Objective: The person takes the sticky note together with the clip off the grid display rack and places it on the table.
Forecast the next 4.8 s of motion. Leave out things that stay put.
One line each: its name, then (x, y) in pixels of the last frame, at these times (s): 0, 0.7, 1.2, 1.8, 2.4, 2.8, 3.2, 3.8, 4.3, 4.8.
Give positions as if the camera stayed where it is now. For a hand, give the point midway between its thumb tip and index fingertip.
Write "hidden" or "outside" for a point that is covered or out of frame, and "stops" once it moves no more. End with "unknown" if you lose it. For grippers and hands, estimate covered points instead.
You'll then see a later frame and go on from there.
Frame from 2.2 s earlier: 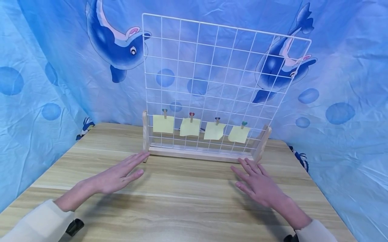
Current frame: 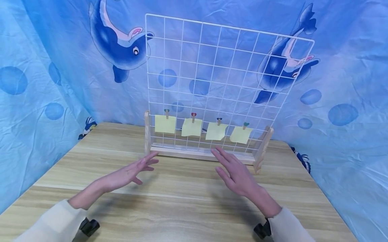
left hand: (145, 157) (148, 154) (150, 152) (151, 147) (154, 142) (153, 138) (155, 134) (152, 132) stops
right hand: (212, 162) (214, 149) (214, 141) (209, 139) (197, 133) (190, 130) (183, 128) (175, 122) (171, 117) (166, 111)

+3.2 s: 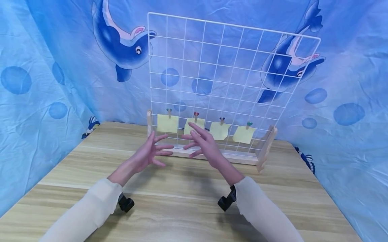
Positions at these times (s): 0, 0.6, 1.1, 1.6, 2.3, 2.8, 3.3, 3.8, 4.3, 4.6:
right hand: (185, 127) (178, 122) (174, 117) (168, 111) (166, 107) stops

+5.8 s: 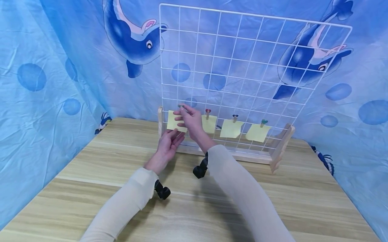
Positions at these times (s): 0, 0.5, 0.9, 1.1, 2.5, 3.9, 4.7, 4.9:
yellow sticky note: (177, 121) (177, 121) (178, 122) (178, 122) (180, 125) (169, 130) (163, 141) (162, 142)
wooden clip with pale teal heart: (180, 107) (180, 107) (181, 106) (182, 106) (214, 115) (231, 126) (241, 140) (243, 141)
left hand: (172, 129) (172, 130) (172, 131) (172, 131) (171, 134) (158, 137) (150, 145) (149, 147)
right hand: (176, 106) (176, 105) (177, 105) (177, 104) (210, 115) (228, 126) (238, 140) (240, 143)

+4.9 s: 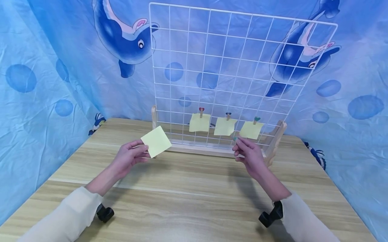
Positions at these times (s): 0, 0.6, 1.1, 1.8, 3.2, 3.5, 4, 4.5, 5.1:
yellow sticky note: (156, 142) (150, 148) (143, 155) (133, 160) (119, 170) (122, 171) stops
wooden clip with pale teal heart: (236, 138) (243, 146) (255, 155) (270, 167) (290, 180) (290, 182) (289, 184) (287, 185) (285, 184)
left hand: (142, 147) (135, 152) (128, 155) (118, 158) (104, 165) (106, 165) (105, 166) (104, 166) (108, 164)
right hand: (233, 141) (242, 150) (254, 159) (269, 170) (290, 182) (290, 185) (290, 184) (289, 181) (289, 178)

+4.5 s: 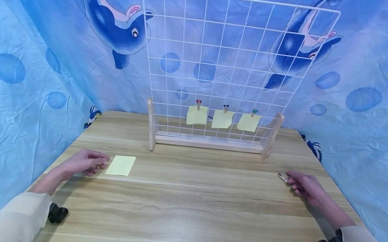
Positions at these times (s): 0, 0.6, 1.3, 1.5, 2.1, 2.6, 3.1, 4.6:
left hand: (100, 160) (104, 158) (111, 158) (114, 157) (123, 155) (133, 153) (141, 151) (168, 142)
right hand: (286, 174) (285, 171) (273, 168) (269, 167) (258, 162) (250, 159) (242, 153) (211, 141)

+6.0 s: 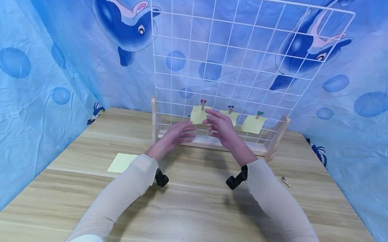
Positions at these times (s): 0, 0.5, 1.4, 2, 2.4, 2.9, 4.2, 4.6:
yellow sticky note: (199, 115) (199, 115) (199, 115) (198, 115) (197, 116) (197, 116) (196, 122) (194, 126)
wooden clip with red heart: (203, 104) (203, 104) (203, 103) (203, 103) (203, 103) (204, 103) (206, 108) (205, 113)
left hand: (189, 123) (191, 121) (191, 122) (191, 121) (191, 122) (191, 122) (186, 129) (184, 133)
right hand: (203, 113) (201, 105) (198, 101) (199, 102) (200, 102) (200, 101) (200, 107) (201, 111)

